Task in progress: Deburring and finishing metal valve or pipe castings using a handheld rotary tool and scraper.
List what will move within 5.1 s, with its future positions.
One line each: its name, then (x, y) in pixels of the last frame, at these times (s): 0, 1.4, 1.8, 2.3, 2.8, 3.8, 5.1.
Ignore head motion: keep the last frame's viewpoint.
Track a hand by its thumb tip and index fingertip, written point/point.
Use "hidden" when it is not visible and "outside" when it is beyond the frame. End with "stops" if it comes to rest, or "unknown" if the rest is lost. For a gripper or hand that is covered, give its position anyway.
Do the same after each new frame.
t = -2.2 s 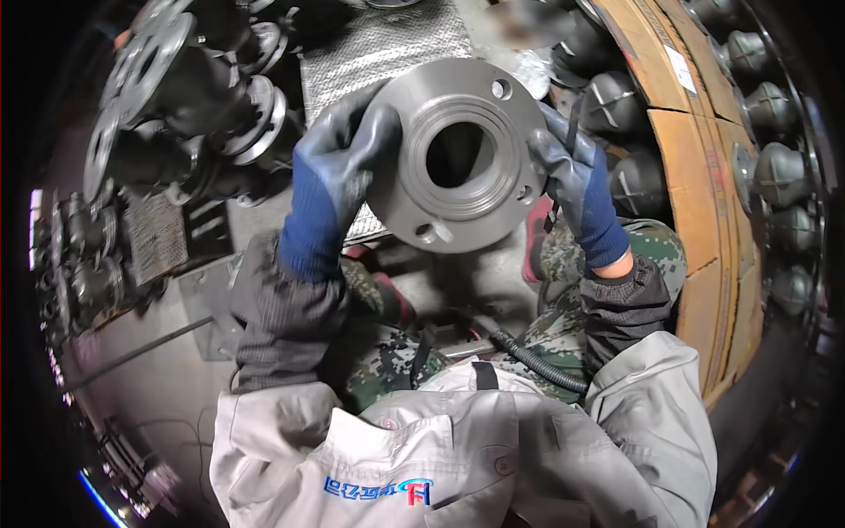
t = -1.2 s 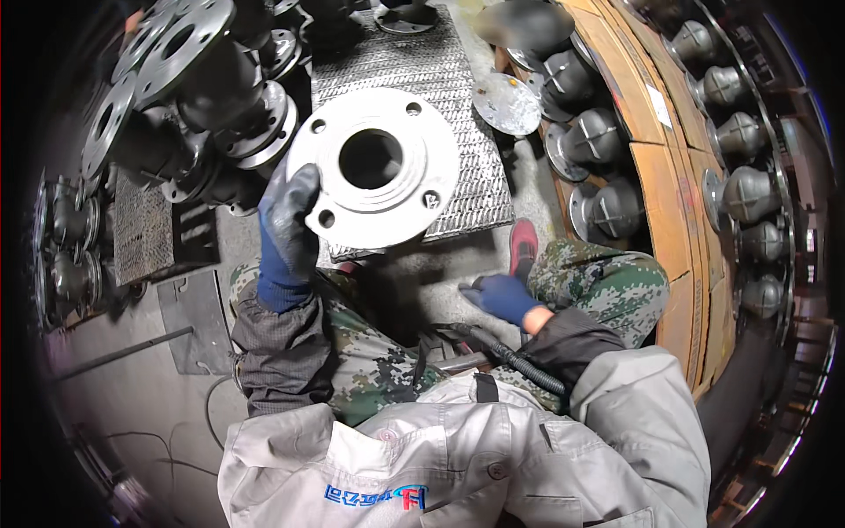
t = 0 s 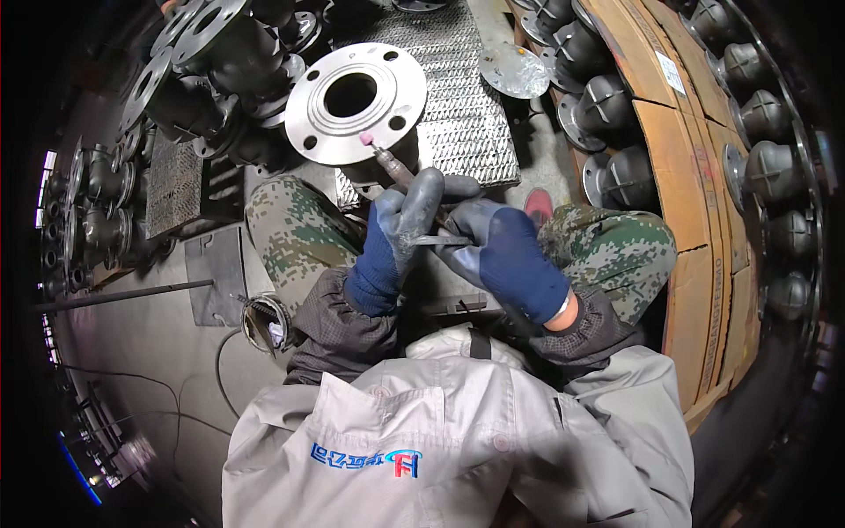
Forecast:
pneumatic rotary grinder with hose: (407, 182) (463, 133) (465, 123) (459, 117) (457, 146) (457, 156) (478, 135)
thin metal scraper blade: (438, 240) (478, 119) (468, 108) (449, 101) (482, 150) (488, 157) (502, 130)
left hand: (438, 175)/(468, 187) (511, 165)/(478, 103) (439, 89)/(498, 98) (426, 90)/(488, 99) (458, 122)/(501, 122) (448, 125)/(498, 135) (344, 166)/(346, 141)
right hand: (433, 244)/(447, 232) (490, 157)/(482, 146) (498, 130)/(507, 141) (486, 121)/(493, 121) (488, 167)/(467, 143) (489, 175)/(474, 168) (509, 155)/(490, 130)

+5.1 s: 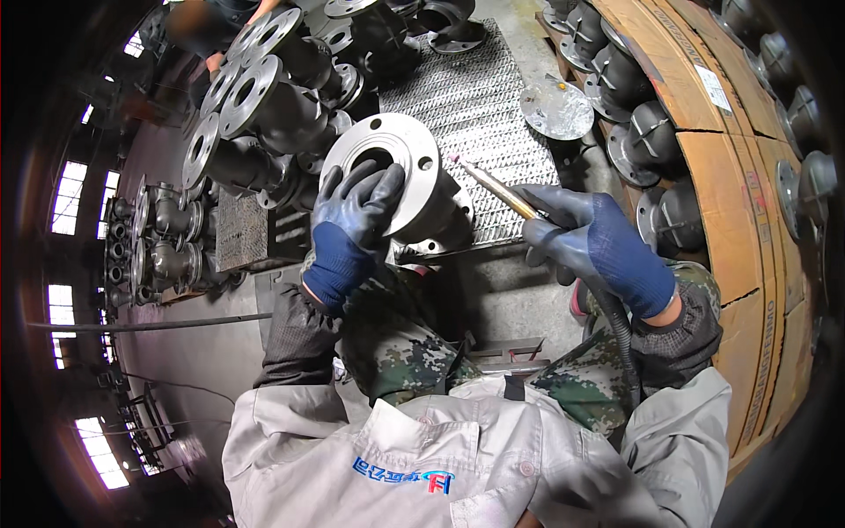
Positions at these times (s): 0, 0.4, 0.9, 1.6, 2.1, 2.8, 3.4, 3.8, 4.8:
flanged metal valve casting: (399, 185) (397, 184) (398, 182) (407, 170) (420, 174) (420, 174) (420, 174) (420, 174) (817, 230)
pneumatic rotary grinder with hose: (510, 198) (480, 172) (490, 173) (527, 131) (527, 179) (494, 256) (475, 270) hidden hidden
thin metal scraper blade: (526, 198) (493, 163) (515, 162) (571, 125) (575, 173) (566, 255) hidden hidden hidden
left hand: (389, 229)/(389, 207) (407, 240)/(424, 187) (407, 239)/(422, 189) (459, 185)/(408, 140) (387, 224)/(393, 221) (478, 237)/(527, 237) (483, 276)/(509, 272) (344, 223)/(362, 212) unknown
right hand: (532, 226)/(516, 197) (494, 189)/(484, 171) (506, 192)/(498, 178) (546, 159)/(535, 144) (555, 200)/(540, 178) (529, 283)/(509, 287) (488, 305)/(510, 302) (560, 194)/(549, 203) unknown

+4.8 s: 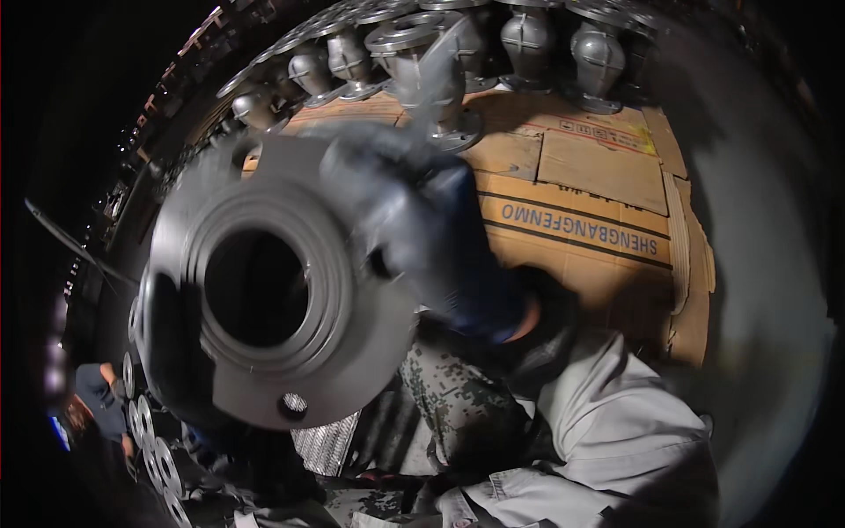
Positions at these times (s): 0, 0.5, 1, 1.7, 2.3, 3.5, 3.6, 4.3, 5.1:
flanged metal valve casting: (280, 284) (548, 94) (525, 122) stops
flanged metal valve casting: (187, 467) (187, 467) (187, 467) (195, 459) (246, 469) (249, 448) (250, 446) (260, 471) (285, 476)
thin metal scraper blade: (433, 86) (615, 98) (503, 181) (280, 359) (287, 340) (246, 357) (247, 357) (234, 418) (295, 413)
left hand: (179, 301)/(171, 268) (492, 59)/(492, 50) (302, 392)/(291, 385) (182, 451)/(166, 446) (267, 463)/(235, 439) (225, 453)/(236, 447) (226, 449)/(238, 443) (227, 460)/(234, 450) (281, 510)/(249, 503)
right hand: (340, 171)/(325, 162) (602, 28)/(598, 27) (601, 44)/(596, 42) (261, 360)/(283, 375) (279, 352)/(298, 360) (252, 377)/(265, 384) (250, 377)/(262, 382) (241, 442)/(257, 445) (300, 395)/(312, 395)

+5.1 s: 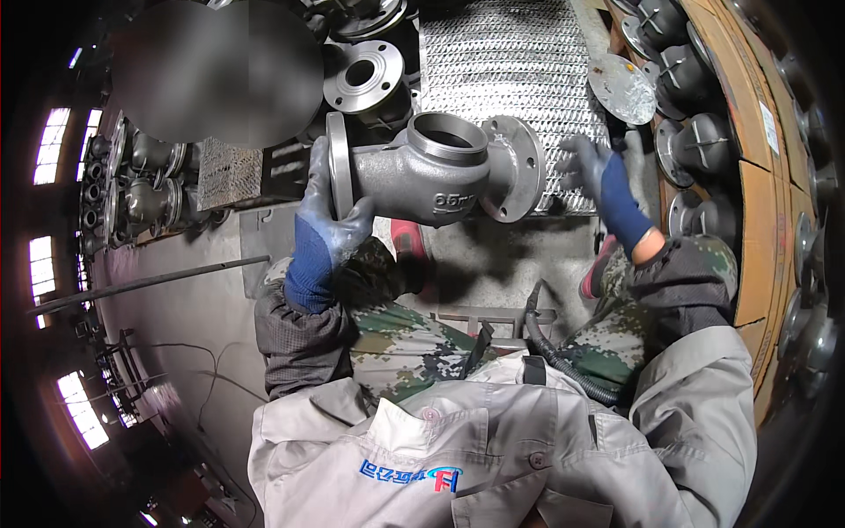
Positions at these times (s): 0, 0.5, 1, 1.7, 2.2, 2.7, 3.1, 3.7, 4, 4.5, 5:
flanged metal valve casting: (433, 172) (439, 164) (444, 142) (440, 148) (423, 174) (452, 138) (424, 158) (440, 163) (459, 131) (453, 106) (469, 124)
thin metal scraper blade: (566, 156) (561, 181) (569, 123) (558, 180) (563, 161) (567, 144) (551, 171) (577, 132) (552, 232) (615, 81) (589, 30)
left hand: (364, 199)/(325, 143) (372, 172)/(335, 114) (313, 137)/(316, 114) (373, 181)/(331, 112) (352, 191)/(336, 160) (401, 166)/(371, 80) (356, 203)/(319, 135) (372, 161)/(342, 118) (413, 118)/(376, 57) (402, 92)/(361, 44) (361, 85)/(373, 58)
right hand: (571, 143)/(562, 150) (543, 160)/(532, 180) (552, 128)/(552, 141) (542, 153)/(528, 169) (528, 175)/(518, 188) (553, 150)/(538, 154) (536, 158)/(520, 165) (551, 155)/(540, 160) (576, 133)/(546, 140) (595, 92)/(572, 107) (572, 32)/(525, 49)

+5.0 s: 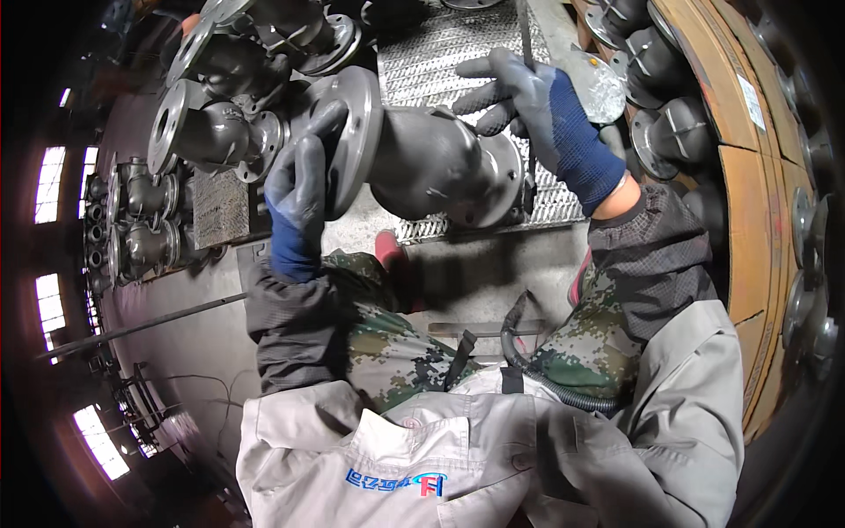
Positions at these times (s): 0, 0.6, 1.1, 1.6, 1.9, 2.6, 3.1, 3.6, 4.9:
flanged metal valve casting: (416, 158) (435, 149) (461, 157) (475, 172) (499, 180) (477, 187) (475, 174) (473, 155) (423, 194)
thin metal scraper blade: (526, 40) hidden hidden hidden (623, 156) (594, 120) (596, 176) hidden (531, 249)
left hand: (308, 141)/(320, 108) (384, 171)/(371, 133) (464, 113)/(447, 103) (384, 117)/(379, 95) (403, 137)/(419, 143) (385, 150)/(411, 151) (381, 118)/(403, 126) (376, 121)/(399, 128) (353, 210)/(357, 189)
right hand: (504, 47)/(464, 71) (496, 119)/(479, 90) (544, 105)/(534, 75) (591, 134)/(585, 124) (601, 169)/(590, 158) (569, 151)/(562, 146) (579, 180)/(571, 177) (568, 183)/(568, 162) (527, 180)/(516, 182)

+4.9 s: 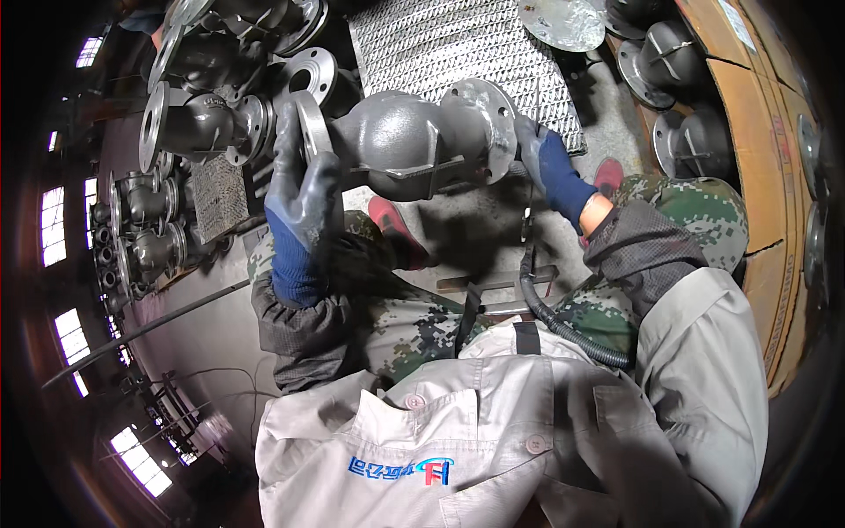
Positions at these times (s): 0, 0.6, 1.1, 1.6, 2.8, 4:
flanged metal valve casting: (403, 143) (399, 110) (385, 115) (397, 159) (395, 137) (490, 71)
thin metal scraper blade: (531, 191) (513, 186) (513, 187) (535, 88) (499, 96) (603, 155)
left hand: (327, 163)/(328, 142) (298, 103)/(298, 73) (336, 161)/(289, 112) (318, 172)/(291, 128) (346, 51)/(348, 47) (432, 4)/(449, 11)
right hand: (515, 119)/(505, 125) (509, 94)/(499, 100) (505, 98)/(495, 105) (514, 98)/(503, 114) (476, 117)/(462, 105) (576, 77)/(567, 77)

